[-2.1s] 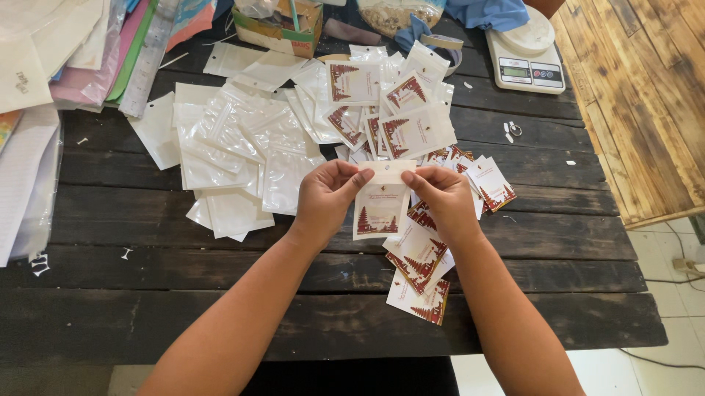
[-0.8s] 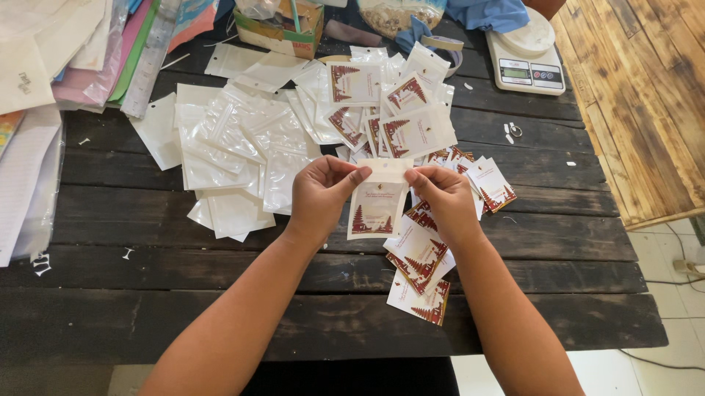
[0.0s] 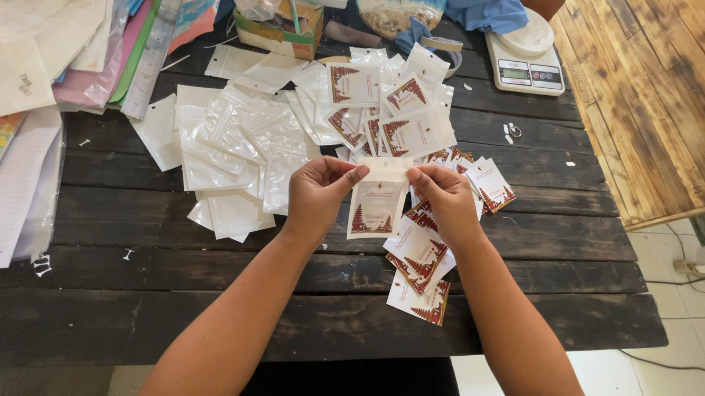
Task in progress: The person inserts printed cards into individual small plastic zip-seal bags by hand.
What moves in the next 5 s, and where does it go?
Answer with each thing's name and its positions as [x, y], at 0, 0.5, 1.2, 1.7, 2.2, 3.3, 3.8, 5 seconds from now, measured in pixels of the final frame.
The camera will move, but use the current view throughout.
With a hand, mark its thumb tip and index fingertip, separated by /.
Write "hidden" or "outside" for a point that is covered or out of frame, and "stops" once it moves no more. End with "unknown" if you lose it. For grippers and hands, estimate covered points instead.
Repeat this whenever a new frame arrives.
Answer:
zip bag with printed card inside: [377, 199] [382, 199] [402, 141] [428, 107] stops
small white plastic zip bag: [283, 180] [283, 180] [295, 179] [286, 140] [295, 152] [375, 161] [371, 166] [357, 164]
left hand: [367, 169]/[357, 168] [366, 166]/[357, 165] [315, 173]/[286, 158] [316, 187]/[290, 153] [312, 169]/[298, 139] [370, 192]/[363, 165] [383, 192]/[377, 178] [382, 197]/[378, 175]
right hand: [418, 170]/[406, 177] [418, 169]/[405, 174] [442, 155]/[441, 144] [420, 163]/[432, 128] [430, 158]/[435, 128] [415, 168]/[409, 164] [383, 196]/[388, 188] [389, 188]/[396, 181]

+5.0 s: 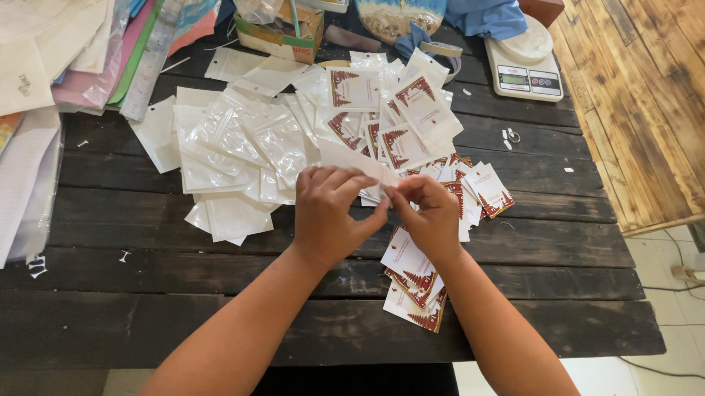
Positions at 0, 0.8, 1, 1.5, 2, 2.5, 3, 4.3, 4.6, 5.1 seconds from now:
small white plastic zip bag: [357, 168] [362, 192] [365, 193] [361, 193] [325, 162] [325, 162] [339, 177] [355, 199] stops
white card with red temple print: hidden hidden hidden hidden hidden hidden [417, 173] [399, 181] stops
left hand: [381, 201]/[378, 179] [372, 217]/[384, 164] [373, 217]/[385, 169] [373, 213]/[381, 172] [350, 186]/[327, 131] [353, 184]/[324, 131] [364, 184]/[340, 144] [382, 219]/[380, 179] [382, 212]/[388, 177] [383, 213]/[385, 181]
right hand: [389, 192]/[396, 186] [395, 197]/[381, 199] [390, 201]/[377, 207] [383, 205]/[378, 190] [394, 200]/[399, 179] [398, 200]/[400, 184] [421, 174]/[421, 170] [427, 169]/[412, 162] [416, 181]/[404, 173] [417, 184]/[409, 177]

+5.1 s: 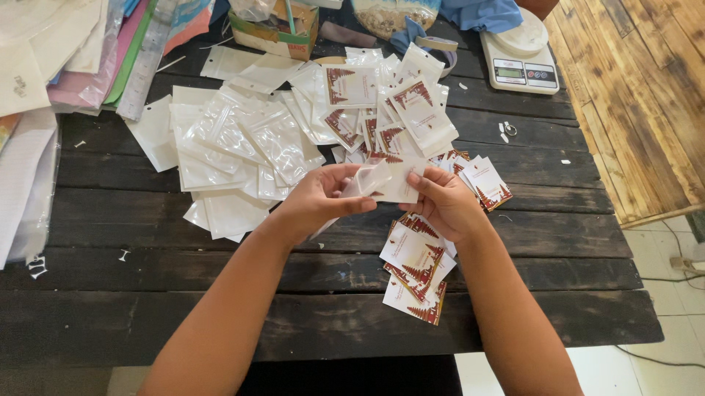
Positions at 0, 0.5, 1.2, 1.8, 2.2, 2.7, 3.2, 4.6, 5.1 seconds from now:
small white plastic zip bag: [355, 191] [354, 188] [344, 179] [345, 180] [345, 181] [346, 181] [350, 191] stops
white card with red temple print: [397, 179] [399, 170] [400, 167] [395, 183] [396, 184] [396, 185] [395, 194] [394, 180] [394, 176]
left hand: [378, 208]/[381, 176] [383, 217]/[373, 162] [361, 207]/[350, 150] [356, 208]/[351, 151] [357, 207]/[353, 154] [356, 208]/[354, 153] [361, 220]/[365, 163] [368, 217]/[359, 159] [371, 218]/[356, 158]
right hand: [414, 179]/[405, 172] [414, 176]/[410, 170] [418, 175]/[416, 157] [419, 186]/[409, 164] [417, 187]/[407, 165] [417, 188]/[408, 168] [412, 189]/[401, 173] [387, 195]/[395, 177] [382, 196]/[393, 177]

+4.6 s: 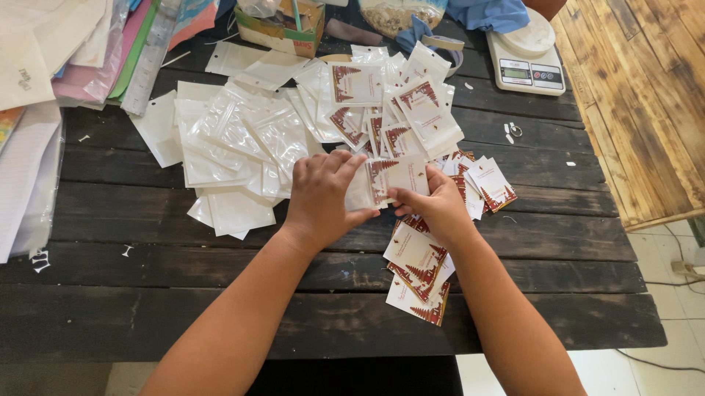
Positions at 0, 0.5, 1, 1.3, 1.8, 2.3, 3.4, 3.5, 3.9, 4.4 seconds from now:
white card with red temple print: [399, 179] [399, 175] [398, 176] [394, 178] [388, 180] [387, 188] [382, 175] [383, 175] [385, 182] [380, 182]
left hand: [372, 216]/[363, 158] [375, 217]/[360, 156] [372, 212]/[360, 154] [371, 212]/[359, 151] [369, 212]/[365, 152] [380, 217]/[375, 156] [360, 179]/[342, 167] [358, 180]/[341, 167] [369, 184]/[351, 171] [368, 188]/[354, 171]
right hand: [391, 194]/[399, 176] [387, 195]/[397, 177] [405, 172]/[406, 162] [400, 177]/[401, 166] [405, 172]/[395, 165] [390, 188]/[388, 175] [409, 180]/[410, 171] [412, 181]/[412, 170] [404, 188]/[404, 172] [397, 188]/[392, 175]

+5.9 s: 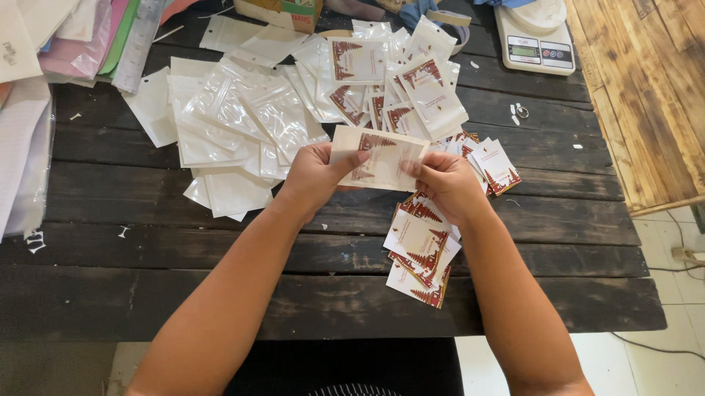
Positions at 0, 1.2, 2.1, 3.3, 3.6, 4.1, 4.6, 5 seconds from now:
small white plastic zip bag: [379, 158] [388, 170] [374, 140] [391, 190] [389, 190] [388, 188] [390, 184] [388, 179]
white card with red temple print: [384, 160] [376, 168] [359, 144] [391, 202] [388, 202] [388, 200] [388, 196] [384, 191]
left hand: [366, 151]/[360, 158] [376, 164]/[373, 166] [346, 141]/[355, 145] [382, 169]/[380, 167] [379, 166]/[378, 164] [376, 158]/[379, 159] [372, 153]/[379, 155] [374, 153]/[368, 150]
right hand: [402, 166]/[403, 161] [390, 177]/[390, 160] [427, 141]/[406, 154] [389, 164]/[395, 170] [386, 157]/[390, 168] [392, 154]/[388, 163] [405, 150]/[391, 157] [403, 152]/[399, 158]

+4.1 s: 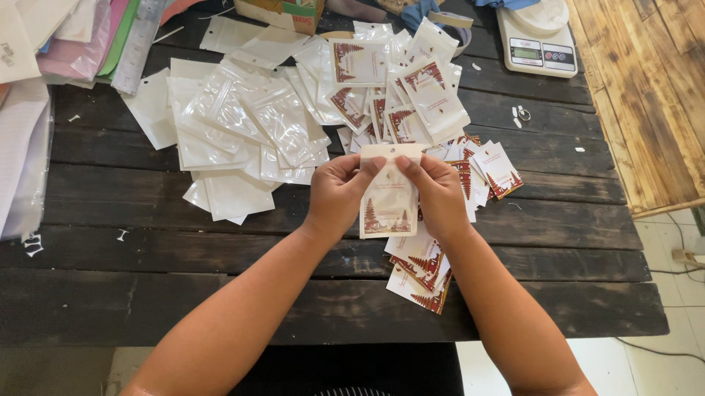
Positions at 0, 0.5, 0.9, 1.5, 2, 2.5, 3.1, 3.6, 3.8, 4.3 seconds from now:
small white plastic zip bag: [389, 191] [391, 187] [388, 182] [389, 176] [386, 172] [382, 172] [410, 158] [392, 101] [388, 109] [388, 109]
white card with red temple print: [389, 204] [389, 199] [385, 194] [386, 187] [383, 183] [379, 183] [404, 166] [380, 106] [377, 112] [377, 112]
small white plastic zip bag: [283, 122] [283, 122] [283, 122] [283, 122] [283, 122] [283, 122] [283, 122] [271, 108] [268, 107] [378, 149]
left hand: [376, 160]/[380, 161] [372, 156]/[379, 157] [374, 156]/[369, 153] [376, 150]/[371, 147] [364, 144]/[362, 142] [360, 143]/[359, 140] [296, 124]/[277, 100] [305, 141]/[304, 139] [288, 113]/[290, 112] [338, 152]/[344, 161]
right hand: [393, 156]/[389, 166] [406, 153]/[391, 160] [404, 155]/[399, 161] [410, 152]/[408, 156] [413, 146]/[406, 149] [416, 149]/[410, 153] [448, 142]/[455, 142] [428, 113]/[440, 108] [423, 134]/[440, 119] [430, 140]/[411, 150]

